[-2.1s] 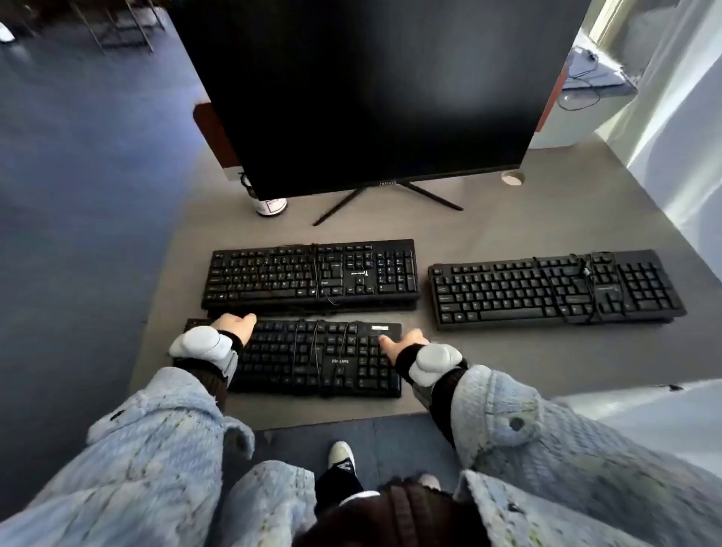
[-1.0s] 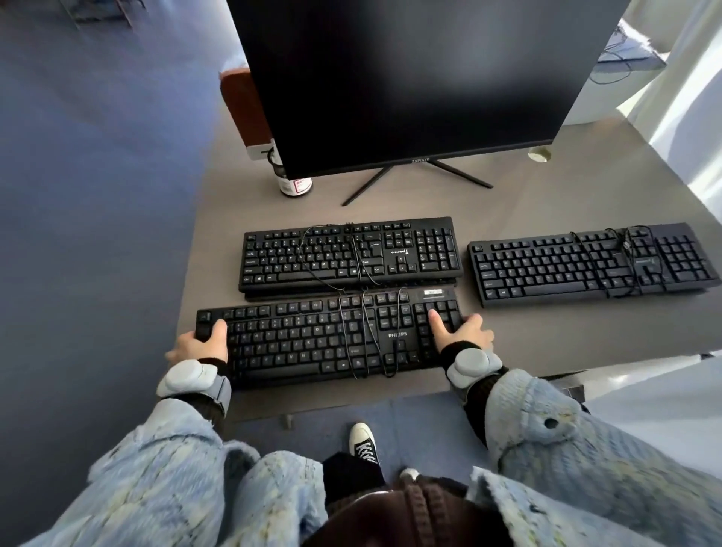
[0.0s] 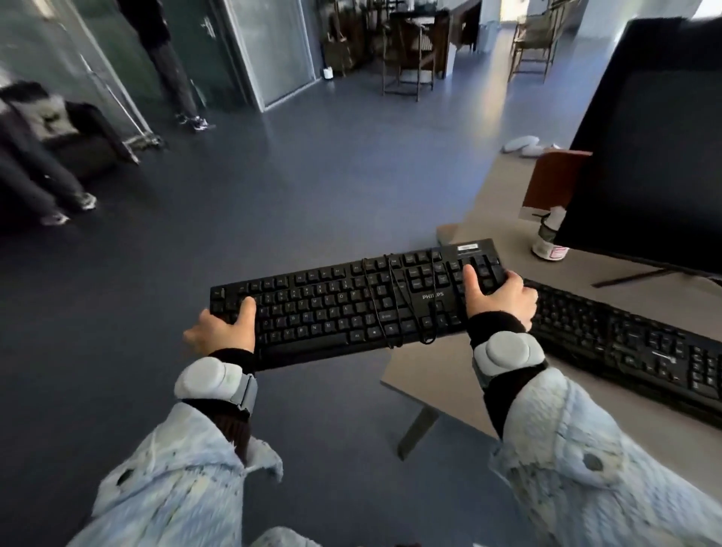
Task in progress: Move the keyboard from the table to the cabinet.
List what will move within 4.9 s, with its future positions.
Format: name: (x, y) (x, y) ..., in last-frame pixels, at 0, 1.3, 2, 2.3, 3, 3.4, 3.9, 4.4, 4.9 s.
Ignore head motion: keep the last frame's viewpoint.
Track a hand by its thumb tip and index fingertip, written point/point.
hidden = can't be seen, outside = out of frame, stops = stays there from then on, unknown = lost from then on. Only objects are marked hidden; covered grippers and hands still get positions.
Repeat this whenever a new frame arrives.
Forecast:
black Philips keyboard with white sticker: (361, 303) (85, 235) outside outside outside outside outside hidden hidden
left hand: (245, 296)/(228, 318) outside outside outside outside outside outside unknown
right hand: (467, 264)/(505, 274) (151, 180)/(185, 182) outside outside outside outside outside outside unknown

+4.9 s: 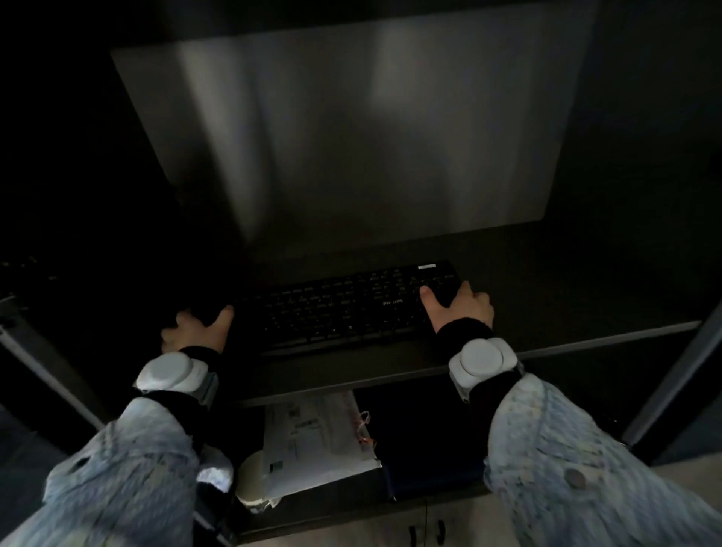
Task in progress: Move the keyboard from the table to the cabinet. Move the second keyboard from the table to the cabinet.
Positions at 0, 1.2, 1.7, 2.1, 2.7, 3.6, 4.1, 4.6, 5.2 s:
black Philips keyboard with white sticker: (329, 308) (328, 328) stops
right hand: (424, 285)/(467, 282) outside unknown

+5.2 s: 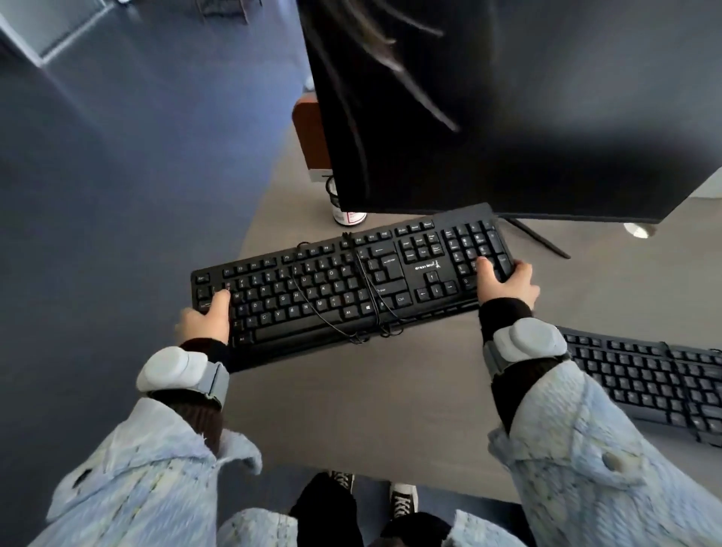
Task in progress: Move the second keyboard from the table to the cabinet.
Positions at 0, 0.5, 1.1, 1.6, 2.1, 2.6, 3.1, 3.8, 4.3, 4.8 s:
black keyboard with loosely looped cable: (352, 284) (149, 330) outside outside outside hidden hidden hidden hidden hidden
left hand: (221, 292)/(207, 315) outside outside outside outside unknown
right hand: (483, 258)/(508, 263) (277, 241)/(321, 229) outside outside outside outside unknown

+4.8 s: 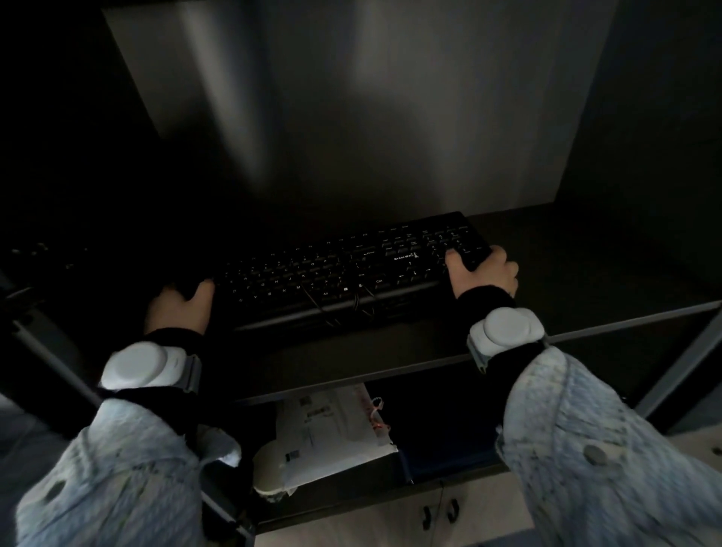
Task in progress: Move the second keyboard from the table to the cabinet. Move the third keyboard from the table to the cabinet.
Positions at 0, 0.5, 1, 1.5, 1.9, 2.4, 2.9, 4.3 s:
black keyboard with loosely looped cable: (336, 274) (341, 273) (406, 332) (406, 332) hidden hidden hidden hidden
left hand: (204, 278)/(189, 292) (212, 284)/(184, 273) (321, 546)/(335, 527) unknown
right hand: (451, 248)/(492, 248) (452, 253)/(499, 233) (492, 411)/(488, 415) unknown

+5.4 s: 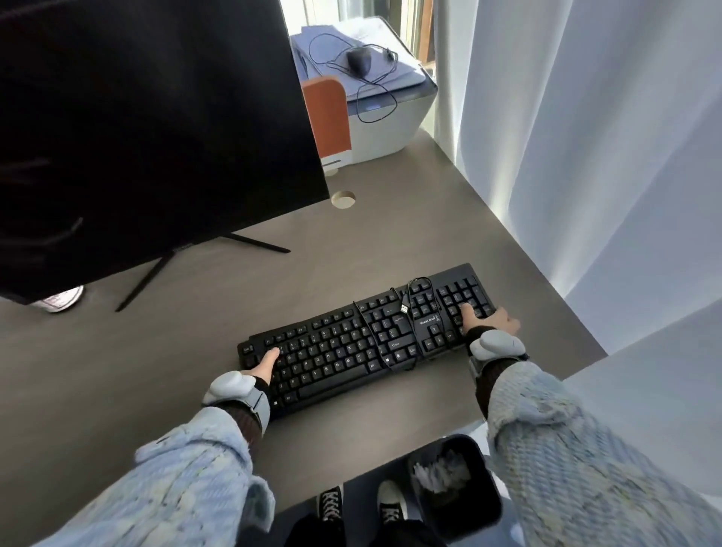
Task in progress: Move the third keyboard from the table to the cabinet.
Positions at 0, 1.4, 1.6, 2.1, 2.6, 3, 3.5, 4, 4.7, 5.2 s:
black keyboard with wrapped cable and USB plug on top: (370, 336) (265, 363) (207, 373) outside outside outside hidden hidden hidden hidden
left hand: (279, 349)/(248, 379) (133, 411)/(145, 455) (49, 448)/(72, 487) outside unknown
right hand: (465, 307)/(498, 313) (364, 279)/(379, 293) (312, 276)/(330, 285) outside/(36, 408) outside outside unknown

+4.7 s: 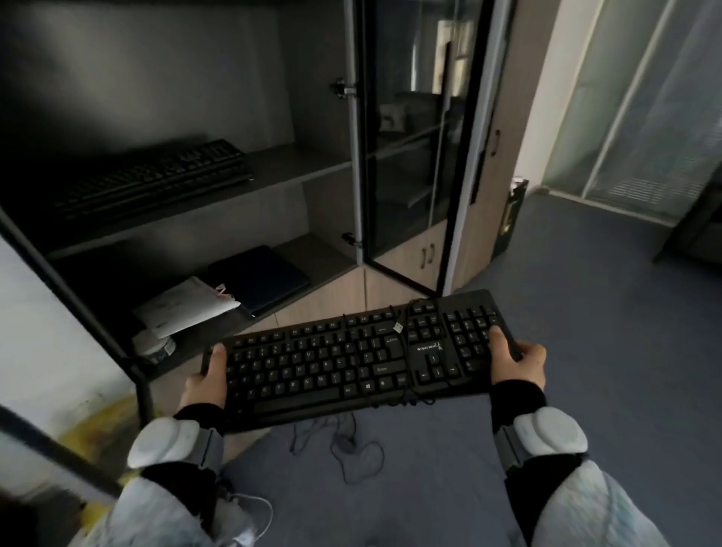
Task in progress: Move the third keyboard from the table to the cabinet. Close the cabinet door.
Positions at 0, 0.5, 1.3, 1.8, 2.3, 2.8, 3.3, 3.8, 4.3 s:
black keyboard with wrapped cable and USB plug on top: (361, 360) (291, 246) (166, 145) (144, 156) (143, 152) (149, 144) stops
left hand: (215, 341)/(212, 375) (176, 246)/(164, 280) (41, 142)/(16, 174) (34, 161)/(4, 191) (40, 162)/(19, 174) (51, 139)/(37, 147) (171, 183)/(188, 197) (136, 227)/(168, 244) outside
right hand: (496, 325)/(510, 341) (381, 207)/(395, 221) (242, 115)/(258, 129) (212, 128)/(236, 140) (209, 127)/(228, 135) (209, 116)/(228, 114) (234, 155)/(234, 164) (206, 200)/(214, 213) (126, 244)/(148, 269)

